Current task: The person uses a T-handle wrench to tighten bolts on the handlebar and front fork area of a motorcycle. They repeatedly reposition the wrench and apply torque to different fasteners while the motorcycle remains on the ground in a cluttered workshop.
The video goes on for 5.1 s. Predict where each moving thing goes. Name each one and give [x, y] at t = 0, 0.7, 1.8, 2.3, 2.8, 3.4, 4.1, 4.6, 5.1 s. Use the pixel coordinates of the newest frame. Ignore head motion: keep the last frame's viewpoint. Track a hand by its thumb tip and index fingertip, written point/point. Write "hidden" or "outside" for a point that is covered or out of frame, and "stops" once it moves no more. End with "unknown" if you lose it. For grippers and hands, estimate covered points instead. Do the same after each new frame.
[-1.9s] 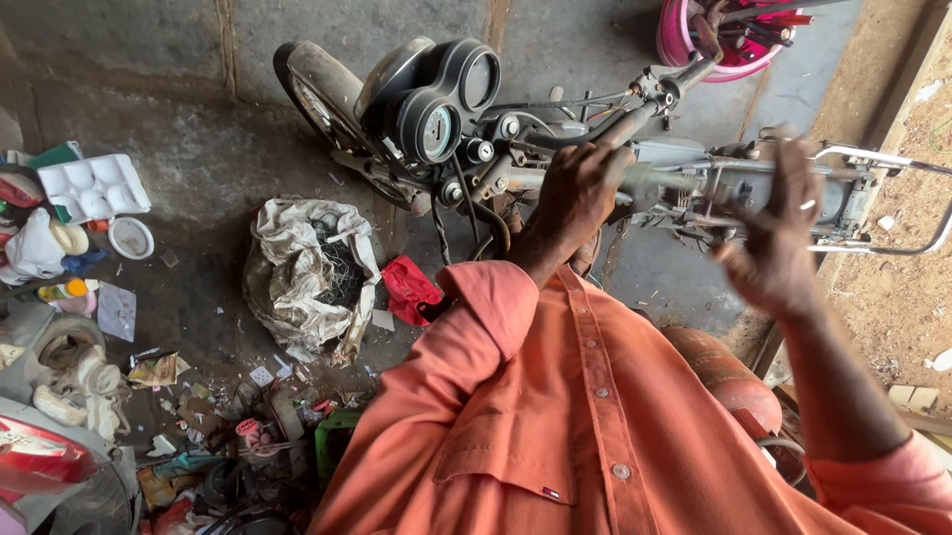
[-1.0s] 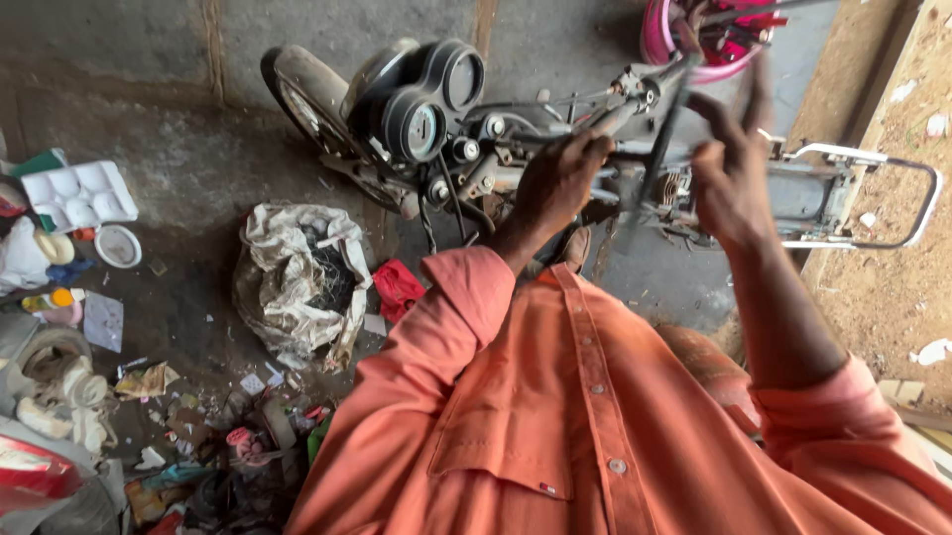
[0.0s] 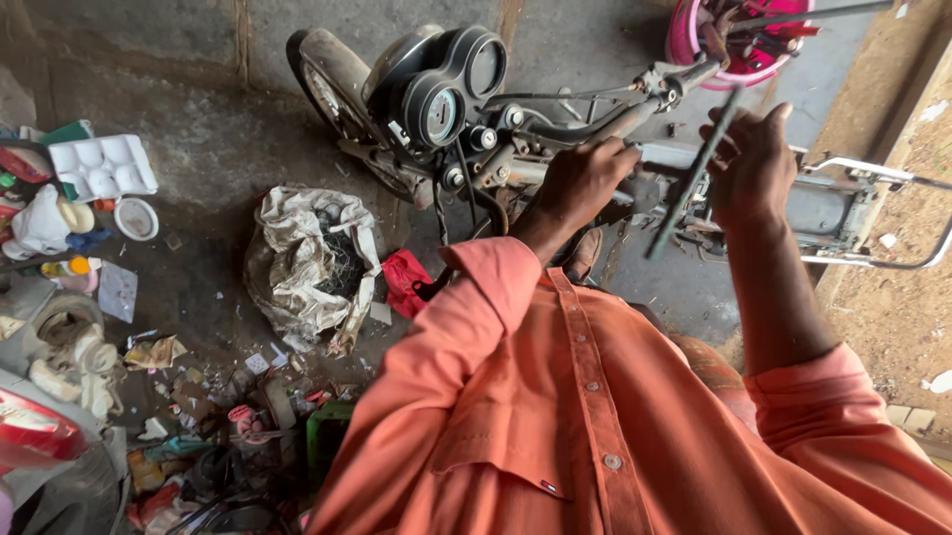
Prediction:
T-handle wrench with green grip: [692, 172] [336, 227] [338, 305] [365, 331] [368, 327] [376, 331] [372, 331] [354, 358] [355, 391]
left hand: [624, 159]/[629, 156] [387, 207]/[368, 195] [365, 269]/[348, 262] [360, 308]/[352, 298] [361, 319]/[353, 312] [364, 327]/[350, 317] [361, 328]/[350, 321] [360, 335]/[349, 332] [370, 327]/[360, 333]
right hand: [783, 110]/[723, 113] [515, 154]/[529, 152] [503, 140]/[517, 138] [501, 112]/[512, 108] [504, 91]/[505, 72] [494, 92]/[515, 85] [506, 90]/[511, 83] [526, 91]/[542, 82] [635, 161]/[635, 162]

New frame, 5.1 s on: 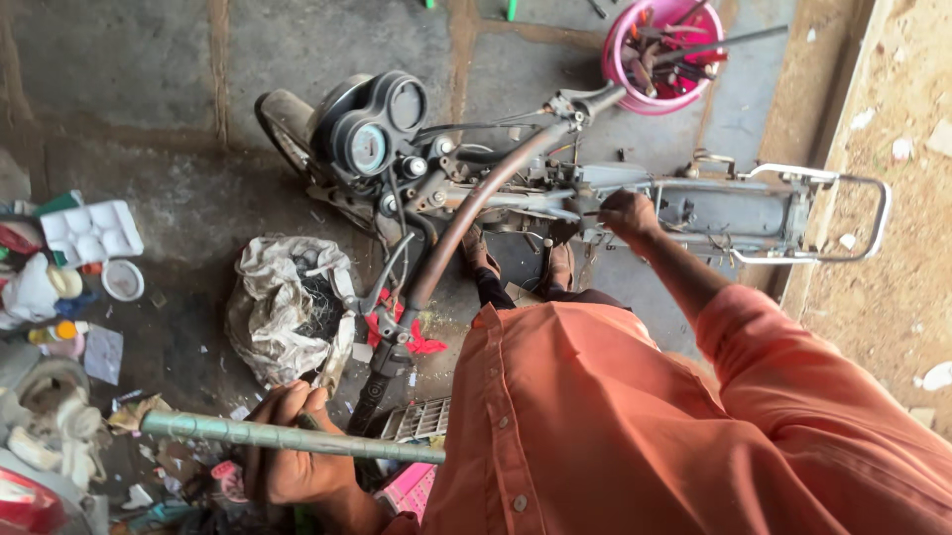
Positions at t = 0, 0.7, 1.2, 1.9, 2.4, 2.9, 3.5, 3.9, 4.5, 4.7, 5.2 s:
T-handle wrench with green grip: [295, 438] [508, 326] [670, 283] [693, 245] [671, 254] [622, 220] [611, 224] [612, 220] [615, 222] stops
left hand: [312, 374]/[302, 381] [458, 318]/[452, 297] [602, 290]/[610, 266] [632, 252]/[635, 234] [618, 253]/[627, 246] [568, 226]/[582, 211] [565, 228]/[579, 211] [570, 226]/[577, 206] [623, 186]/[614, 200] stops
right hand: [597, 210]/[598, 210] [619, 264]/[625, 257] [660, 322]/[680, 243] [656, 254]/[660, 248] [641, 263]/[642, 254] [593, 225]/[598, 222] [589, 228]/[596, 213] [586, 225]/[597, 214] [605, 236]/[608, 215] [637, 213]/[611, 220] [633, 198]/[617, 213]

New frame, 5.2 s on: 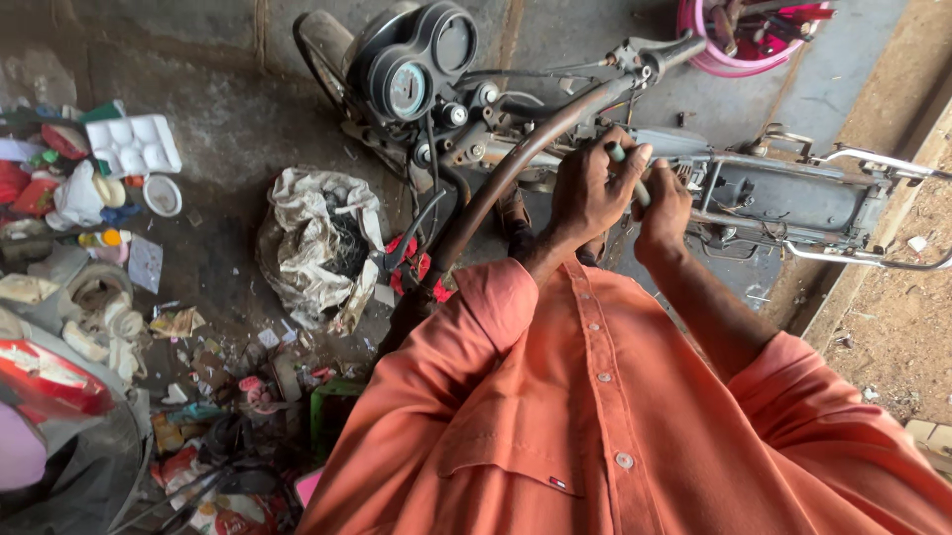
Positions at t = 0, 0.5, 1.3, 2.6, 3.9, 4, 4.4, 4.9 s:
T-handle wrench with green grip: [640, 190] hidden hidden [624, 115] [658, 192] stops
left hand: [647, 150]/[633, 160] [666, 162]/[689, 127] [635, 220]/[620, 221] [659, 202]/[638, 188] [630, 216]/[623, 204] [627, 216]/[622, 202] [623, 216]/[627, 203] [630, 217]/[628, 207]
right hand: [667, 157]/[647, 173] [665, 167]/[649, 163] [674, 169]/[652, 176] [605, 107]/[608, 112] [618, 193]/[673, 167] [615, 194]/[672, 167] [617, 204]/[666, 163] [621, 208]/[659, 160]

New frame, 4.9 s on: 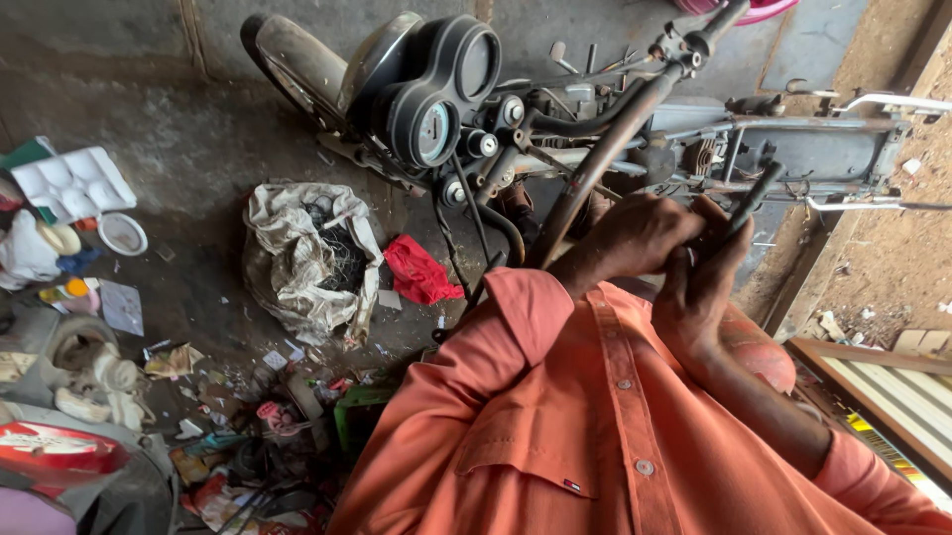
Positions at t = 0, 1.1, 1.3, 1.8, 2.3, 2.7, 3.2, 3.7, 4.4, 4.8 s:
T-handle wrench with green grip: [729, 229] [730, 230] [728, 229] [721, 242] [723, 234] [736, 223] [718, 240] [724, 234] [776, 169] [720, 151]
rusty motorcycle handlebar: [595, 163] [595, 163] [595, 163] [595, 163] [574, 183] [576, 175] [584, 176] [583, 183] [591, 220] [622, 237]
left hand: [686, 247]/[683, 236] [699, 239]/[703, 234] [698, 238]/[706, 227] [682, 237]/[688, 223] [592, 212]/[560, 169] [576, 205]/[561, 187] [579, 206]/[559, 168] [576, 203]/[557, 176] [587, 261]/[543, 199] [639, 278]/[598, 210]
right hand: [686, 251]/[736, 202] [687, 237]/[715, 218] [682, 237]/[713, 210] [691, 229]/[705, 209] [677, 224]/[707, 220] [684, 216]/[712, 217] [675, 227]/[700, 222] [687, 224]/[704, 224] [729, 168]/[745, 162] [681, 141]/[701, 139]

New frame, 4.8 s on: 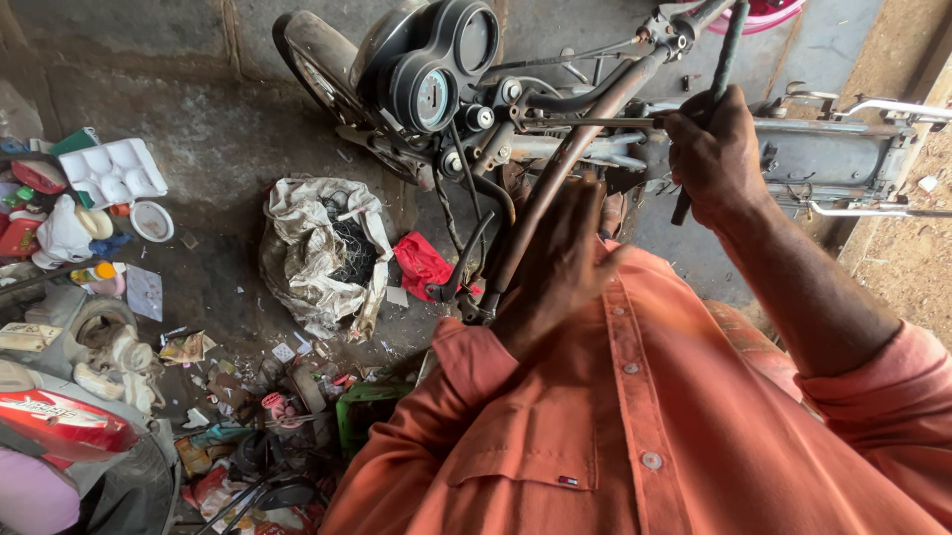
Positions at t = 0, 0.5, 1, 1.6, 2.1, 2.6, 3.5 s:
T-handle wrench with green grip: [708, 122] [704, 124] [716, 127] [703, 143] [692, 157] [698, 152] [734, 155]
left hand: [634, 245]/[593, 175] [640, 168]/[641, 108] [640, 138]/[658, 87] [715, 132]/[699, 113] [696, 164]/[686, 101] [682, 183]/[661, 97] [721, 127]/[700, 126]
right hand: [671, 113]/[690, 112] [677, 108]/[679, 97] [680, 117]/[703, 119] [652, 150]/[673, 144] [679, 167]/[671, 175] [726, 180]/[668, 186] [792, 124]/[734, 147]

